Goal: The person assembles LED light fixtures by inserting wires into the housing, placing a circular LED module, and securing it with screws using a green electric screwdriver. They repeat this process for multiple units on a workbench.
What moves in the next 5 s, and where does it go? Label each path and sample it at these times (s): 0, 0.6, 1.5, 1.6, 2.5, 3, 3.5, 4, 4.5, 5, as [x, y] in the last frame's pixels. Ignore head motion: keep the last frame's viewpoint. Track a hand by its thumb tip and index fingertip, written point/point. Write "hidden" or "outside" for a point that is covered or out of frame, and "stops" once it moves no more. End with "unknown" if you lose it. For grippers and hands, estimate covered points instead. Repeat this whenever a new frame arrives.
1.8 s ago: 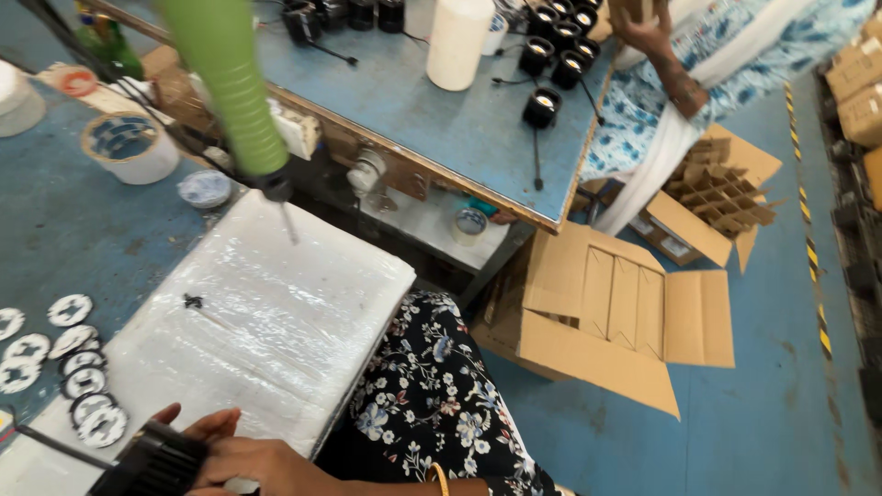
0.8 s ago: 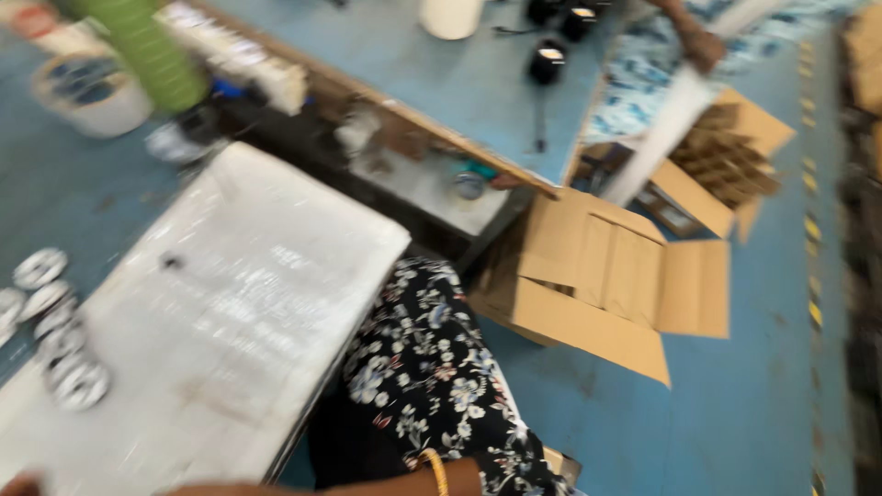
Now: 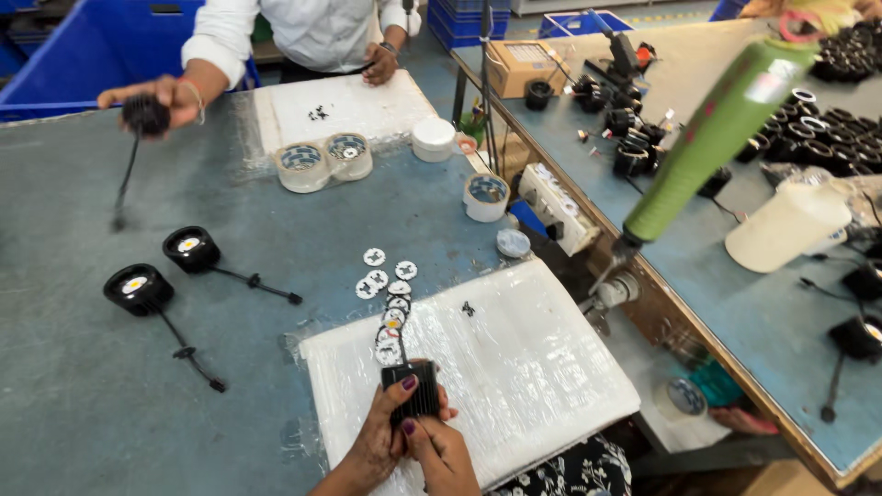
black LED light housing with cable: [411, 391] [416, 385] [442, 405] [456, 418] [456, 431] [454, 429] [457, 428] [445, 429] [442, 430] [458, 426]
left hand: [408, 380]/[431, 376] [420, 379]/[438, 381] [462, 443]/[462, 389] [474, 459]/[469, 397] [462, 437]/[456, 413] [458, 426]/[459, 391] [449, 432]/[458, 389] [439, 440]/[434, 419] [434, 442]/[430, 433] [455, 430]/[444, 424]
right hand: [411, 425]/[401, 448] [423, 442]/[411, 454] [494, 437]/[486, 425] [509, 437]/[503, 425] [471, 420]/[474, 415] [471, 437]/[475, 427] [475, 431]/[472, 431] [459, 442]/[458, 431] [455, 439]/[454, 431] [474, 434]/[476, 431]

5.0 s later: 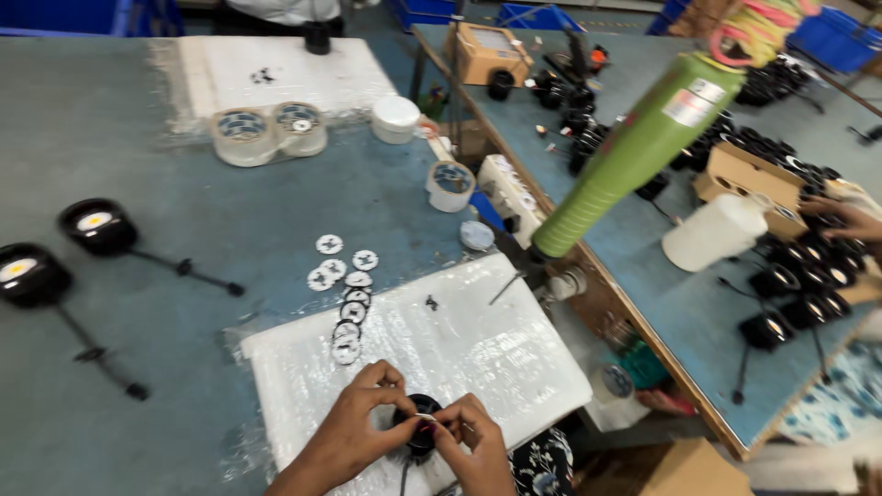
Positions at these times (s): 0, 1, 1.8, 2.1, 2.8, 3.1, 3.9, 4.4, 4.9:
black LED light housing with cable: [418, 423] [422, 432] [428, 426] [429, 421] [429, 398] [432, 403] stops
left hand: [416, 429]/[404, 422] [421, 439]/[419, 425] [430, 434]/[428, 422] [430, 428]/[426, 420] [441, 406]/[443, 395] [443, 412]/[441, 402] [440, 416]/[436, 410] stops
right hand: [432, 430]/[434, 426] [441, 438]/[437, 434] [484, 242]/[486, 231] [497, 231]/[496, 231] [492, 218]/[485, 221] [504, 217]/[502, 222] [498, 232]/[497, 238] [499, 217]/[495, 216] [499, 230]/[485, 225]

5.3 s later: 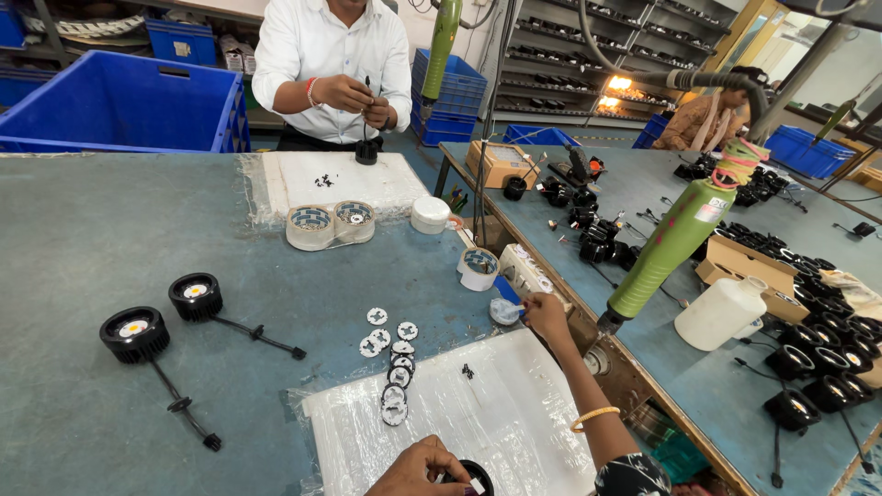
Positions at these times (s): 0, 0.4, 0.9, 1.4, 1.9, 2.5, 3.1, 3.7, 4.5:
black LED light housing with cable: [470, 481] [469, 476] [468, 468] [465, 495] outside outside stops
thin paste applicator stick: [517, 309] [517, 308] [522, 318] [513, 354] [506, 482] outside outside outside outside
left hand: [477, 487]/[469, 483] [479, 483]/[474, 476] [481, 469]/[478, 473] outside/[460, 491] outside outside outside stops
right hand: [524, 299]/[517, 299] [529, 301]/[523, 303] [536, 306]/[530, 311] [532, 359]/[520, 355] [529, 485]/[514, 480] outside outside outside outside

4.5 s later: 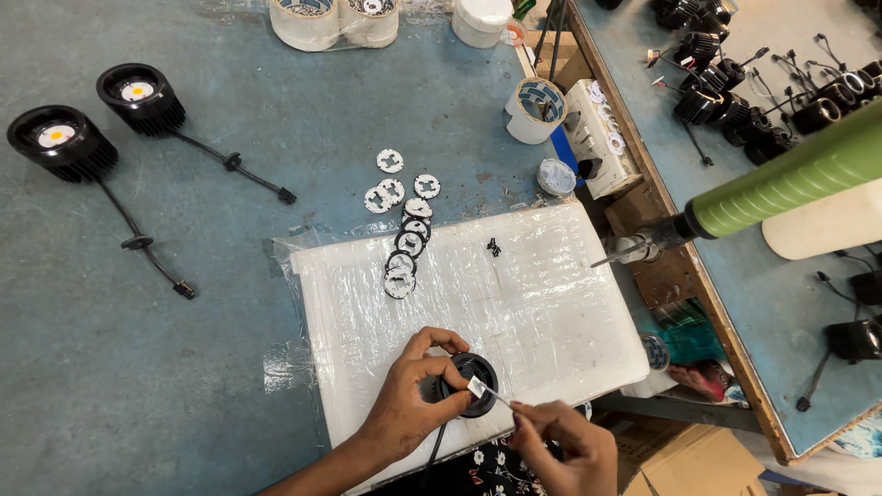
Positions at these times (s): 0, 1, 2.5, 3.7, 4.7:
thin paste applicator stick: [495, 394] [577, 168] [582, 174] [524, 376] [496, 404]
right hand: [522, 419]/[519, 408] [592, 174]/[594, 170] [607, 176]/[600, 177] [555, 381]/[545, 378] [515, 430]/[514, 414]

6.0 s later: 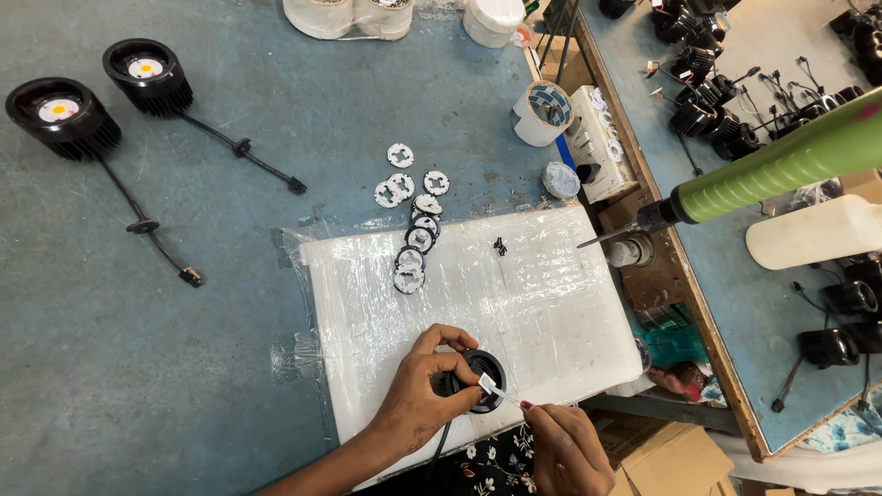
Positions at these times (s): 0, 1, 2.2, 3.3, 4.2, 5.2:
left hand: [481, 398]/[468, 397] [482, 400]/[470, 398] [481, 396]/[469, 395] [470, 393]/[456, 386] [474, 414]/[471, 381] [476, 425]/[472, 378]
right hand: [531, 415]/[532, 403] [523, 429]/[522, 414] [562, 312]/[561, 305] [503, 388]/[500, 375] [496, 378]/[501, 383] [501, 413]/[497, 403]

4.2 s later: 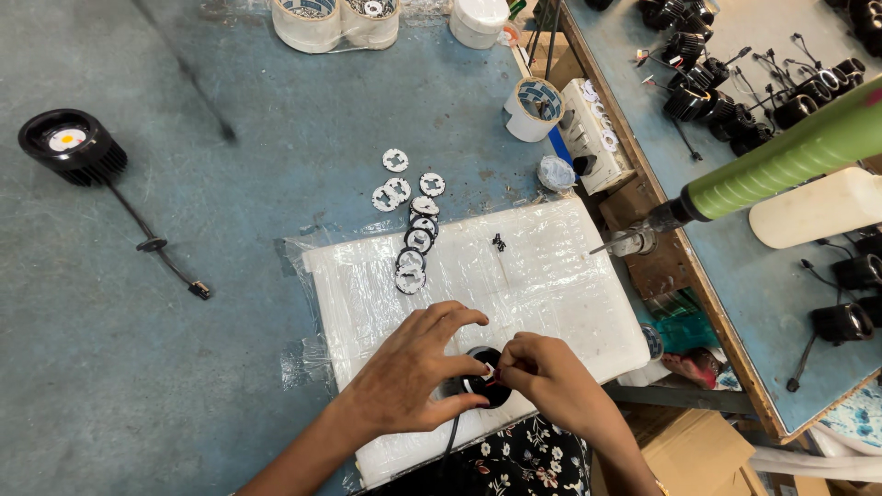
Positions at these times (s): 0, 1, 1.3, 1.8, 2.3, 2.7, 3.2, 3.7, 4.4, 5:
left hand: [483, 408]/[478, 376] [486, 420]/[479, 374] [480, 406]/[475, 359] [470, 399]/[473, 356] [478, 437]/[480, 379] [474, 428]/[482, 380] [480, 423]/[480, 379] [481, 423]/[473, 376] [478, 427]/[477, 379] [476, 429]/[475, 381]
right hand: [504, 373]/[509, 378] [510, 407]/[507, 398] [488, 403]/[471, 385] [478, 402]/[463, 386] [475, 421]/[469, 393] [471, 421]/[463, 400] [515, 409]/[512, 382] [509, 410]/[488, 383] [502, 426]/[479, 391] [505, 422]/[479, 399]

